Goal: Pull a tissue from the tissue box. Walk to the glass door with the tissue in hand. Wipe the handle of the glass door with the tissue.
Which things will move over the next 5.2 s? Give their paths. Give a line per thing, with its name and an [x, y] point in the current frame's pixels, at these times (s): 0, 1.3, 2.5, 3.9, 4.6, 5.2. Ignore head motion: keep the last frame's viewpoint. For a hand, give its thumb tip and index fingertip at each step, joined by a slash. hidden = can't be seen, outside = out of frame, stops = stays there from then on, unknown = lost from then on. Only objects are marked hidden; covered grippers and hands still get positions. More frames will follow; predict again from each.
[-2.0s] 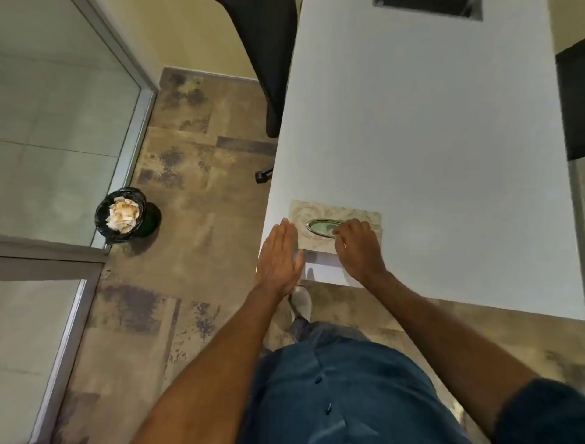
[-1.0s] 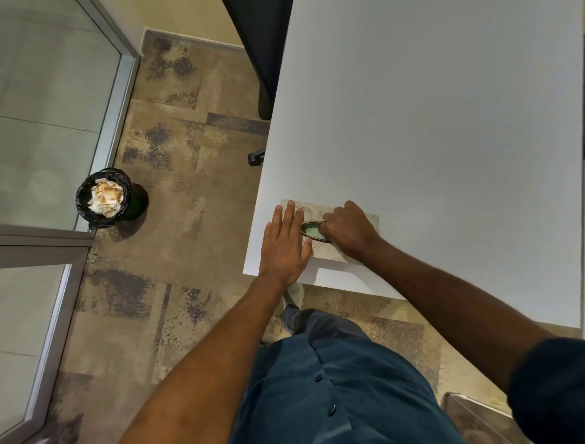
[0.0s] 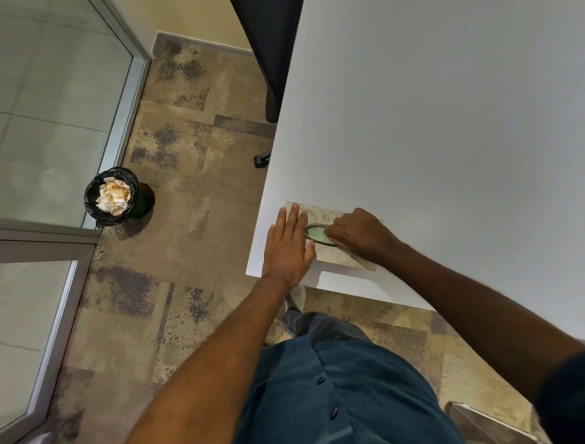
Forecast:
white paper tissue: hidden [284, 228] outside outside outside outside
left hand: [311, 241]/[300, 210] [263, 217]/[270, 214] outside outside outside unknown
right hand: [333, 238]/[334, 237] [289, 200]/[284, 198] outside outside outside outside

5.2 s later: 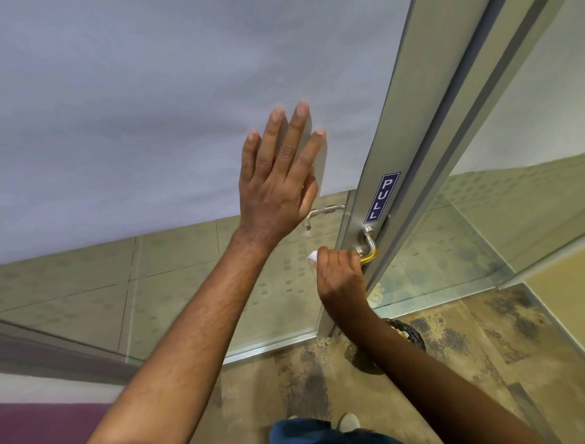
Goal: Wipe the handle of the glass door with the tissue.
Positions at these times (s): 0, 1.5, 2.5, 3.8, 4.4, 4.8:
white paper tissue: [314, 257] [319, 262] [336, 268] [343, 267] [349, 262] [360, 257]
right hand: [324, 259]/[329, 254] [333, 264]/[331, 257] [341, 268]/[344, 260] [335, 269]/[350, 266] [358, 269]/[355, 252] [367, 256]/[372, 256]

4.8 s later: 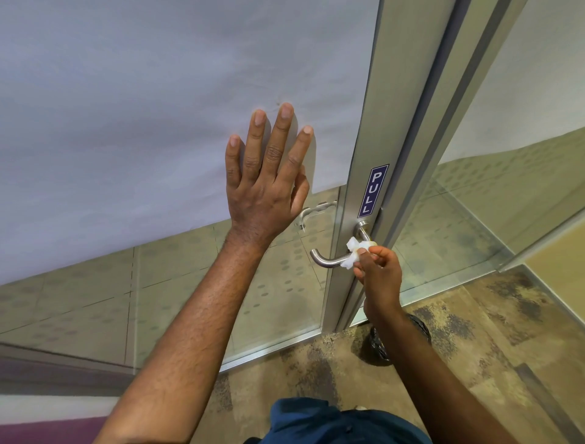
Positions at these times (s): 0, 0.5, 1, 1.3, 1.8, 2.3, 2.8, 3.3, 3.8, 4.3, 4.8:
white paper tissue: [356, 252] [359, 246] [358, 247] [360, 246] [359, 242] [358, 237] [364, 244] [358, 231] [365, 231] [363, 244] [362, 241]
right hand: [363, 251]/[368, 250] [362, 251]/[366, 246] [367, 236]/[357, 246] [368, 232]/[356, 239] [347, 251]/[354, 237] [365, 234]/[360, 239] [370, 233]/[359, 242] [353, 240]/[361, 231] [366, 240]/[366, 244] [369, 236]/[358, 236] [362, 237]/[358, 240]

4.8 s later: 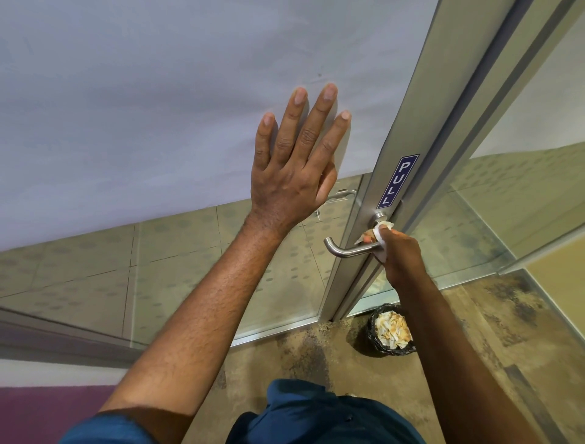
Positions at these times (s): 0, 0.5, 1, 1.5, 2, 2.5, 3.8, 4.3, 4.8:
white paper tissue: [378, 233] [378, 235] [376, 233] [374, 235] [342, 252] hidden [370, 232] [388, 229] [366, 261]
right hand: [378, 229]/[373, 232] [377, 222]/[376, 230] [387, 230]/[373, 239] [370, 252]/[373, 234] [339, 254]/[349, 250] [332, 234]/[339, 252] [373, 238]/[372, 223] [393, 233]/[385, 230] [372, 261]/[367, 257]

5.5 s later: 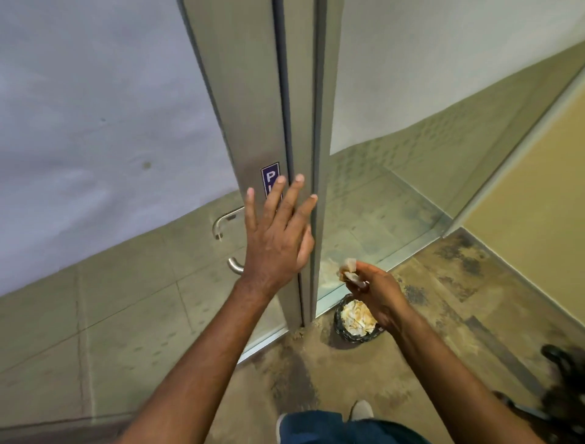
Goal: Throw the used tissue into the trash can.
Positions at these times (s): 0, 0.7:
white paper tissue: [350, 273] [406, 282]
left hand: [305, 226]/[309, 196] [367, 278]/[364, 259]
right hand: [351, 273]/[345, 266] [405, 285]/[404, 283]

